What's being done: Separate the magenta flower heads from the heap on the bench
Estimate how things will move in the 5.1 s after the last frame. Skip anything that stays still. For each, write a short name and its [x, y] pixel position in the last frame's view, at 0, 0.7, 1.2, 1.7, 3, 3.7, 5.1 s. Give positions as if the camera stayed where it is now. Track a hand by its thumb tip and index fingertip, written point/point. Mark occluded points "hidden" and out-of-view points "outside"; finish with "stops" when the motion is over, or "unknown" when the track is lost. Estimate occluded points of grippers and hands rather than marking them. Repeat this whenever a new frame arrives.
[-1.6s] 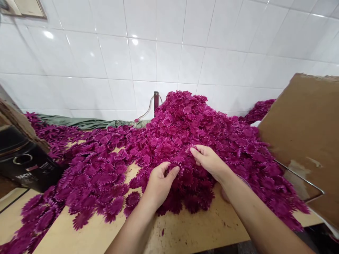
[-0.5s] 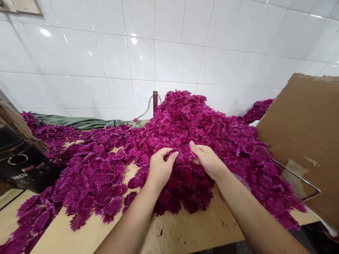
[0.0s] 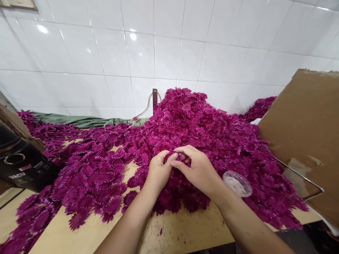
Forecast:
magenta flower head: [176, 157] [167, 163] [170, 167] [167, 167] [173, 170] [167, 167] [169, 169]
left hand: [178, 155]/[174, 162] [171, 159]/[167, 170] [176, 166]/[172, 176] [167, 156]/[166, 171] [172, 165]/[173, 177] [171, 166]/[163, 177] [171, 165]/[165, 176]
right hand: [175, 160]/[173, 154] [186, 146]/[186, 136] [187, 147]/[184, 149] [168, 169]/[167, 168] [175, 170]/[173, 167] [191, 146]/[187, 140] [168, 173]/[170, 170]

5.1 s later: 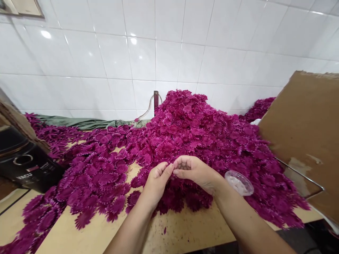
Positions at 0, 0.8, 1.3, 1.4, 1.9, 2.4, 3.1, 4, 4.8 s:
magenta flower head: [173, 168] [170, 165] [171, 171] [176, 192] [160, 174] [169, 163] [159, 166] [170, 160] [156, 160]
left hand: [174, 164]/[168, 175] [174, 170]/[168, 180] [173, 175]/[171, 187] [174, 180]/[173, 191] [165, 177]/[166, 165] [174, 163]/[171, 167] [167, 158]/[162, 157] [173, 159]/[167, 164] [162, 153]/[158, 169]
right hand: [172, 172]/[173, 169] [178, 160]/[177, 157] [188, 140]/[189, 146] [196, 134]/[197, 139] [179, 153]/[185, 160] [172, 156]/[183, 165] [183, 148]/[184, 142] [168, 165]/[170, 157] [194, 140]/[197, 145]

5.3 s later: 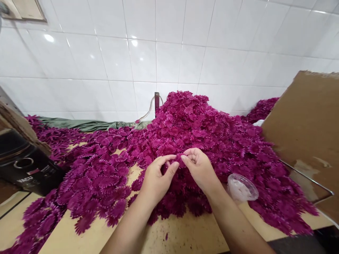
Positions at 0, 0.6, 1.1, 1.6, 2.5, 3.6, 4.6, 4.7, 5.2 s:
magenta flower head: [177, 159] [164, 155] [170, 162] hidden hidden hidden hidden hidden hidden
magenta flower head: hidden hidden hidden [186, 157] [172, 168] [176, 164] [179, 160] [178, 159] [199, 147]
left hand: [175, 163]/[176, 158] [163, 155]/[162, 160] [175, 164]/[174, 161] [171, 168]/[174, 165] [170, 170]/[176, 176] [179, 166]/[178, 169] [177, 162]/[178, 165] [174, 159]/[175, 162] [163, 150]/[159, 151]
right hand: [182, 156]/[185, 155] [183, 155]/[188, 158] [173, 160]/[174, 162] [180, 157]/[179, 159] [171, 170]/[170, 169] [177, 160]/[187, 173] [180, 158]/[181, 160] [178, 162]/[178, 158] [196, 151]/[198, 147]

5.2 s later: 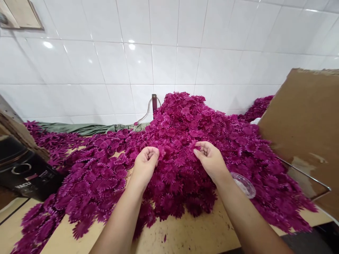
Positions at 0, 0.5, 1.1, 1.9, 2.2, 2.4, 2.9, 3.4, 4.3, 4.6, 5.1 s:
magenta flower head: [195, 147] [187, 150] hidden hidden hidden hidden hidden hidden hidden hidden hidden
magenta flower head: hidden hidden hidden [172, 153] [178, 150] [206, 146] [240, 154] [239, 157] [180, 157] [172, 160] [169, 156]
left hand: [159, 151]/[156, 152] [177, 157]/[176, 150] [170, 145]/[169, 136] [170, 151]/[174, 151] [175, 153]/[175, 150] [192, 163]/[195, 163] [241, 179]/[239, 172] [241, 178]/[239, 174] [180, 157]/[173, 167] [173, 153]/[173, 166] [171, 153]/[168, 161]
right hand: [193, 151]/[195, 147] [188, 150]/[190, 147] [197, 146]/[197, 138] [169, 156]/[171, 160] [179, 152]/[181, 152] [206, 147]/[210, 146] [238, 157]/[240, 156] [238, 157]/[239, 156] [182, 161]/[185, 156] [172, 165]/[172, 164] [194, 141]/[192, 143]

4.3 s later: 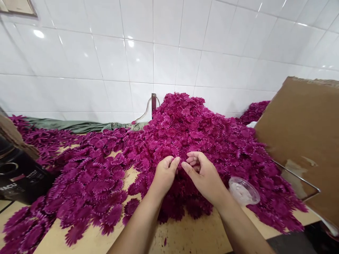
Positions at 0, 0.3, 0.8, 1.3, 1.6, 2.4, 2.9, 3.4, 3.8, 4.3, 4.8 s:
magenta flower head: [182, 158] [174, 162] [172, 158] [169, 160] [172, 160] [168, 177] [169, 163] [169, 163] [169, 162] [167, 165] hidden
left hand: [182, 158]/[175, 168] [176, 154]/[174, 168] [174, 154]/[170, 163] [175, 161]/[172, 163] [174, 157]/[166, 166] [171, 166]/[163, 178] [173, 162]/[171, 163] [174, 157]/[165, 168] [172, 162]/[169, 166] [170, 159]/[166, 171] [164, 159]/[162, 165]
right hand: [184, 163]/[187, 157] [174, 166]/[174, 165] [196, 142]/[194, 145] [182, 147]/[178, 149] [173, 164]/[174, 159] [202, 141]/[199, 142] [174, 163]/[173, 163] [168, 170]/[170, 168] [170, 167]/[174, 170] [167, 167]/[169, 174] [188, 148]/[188, 153]

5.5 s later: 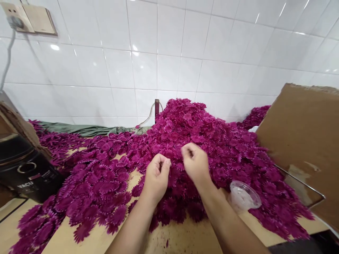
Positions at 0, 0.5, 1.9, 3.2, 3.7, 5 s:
magenta flower head: hidden [174, 168] [171, 166] [175, 155] [179, 169] [175, 165]
left hand: [168, 160]/[165, 168] [180, 166]/[176, 176] [172, 167]/[166, 173] [171, 162]/[169, 155] [179, 167]/[177, 173] [173, 166]/[169, 160]
right hand: [192, 148]/[191, 153] [174, 165]/[175, 173] [175, 168]/[177, 165] [182, 155]/[184, 155] [183, 173]/[181, 169] [194, 153]/[192, 157]

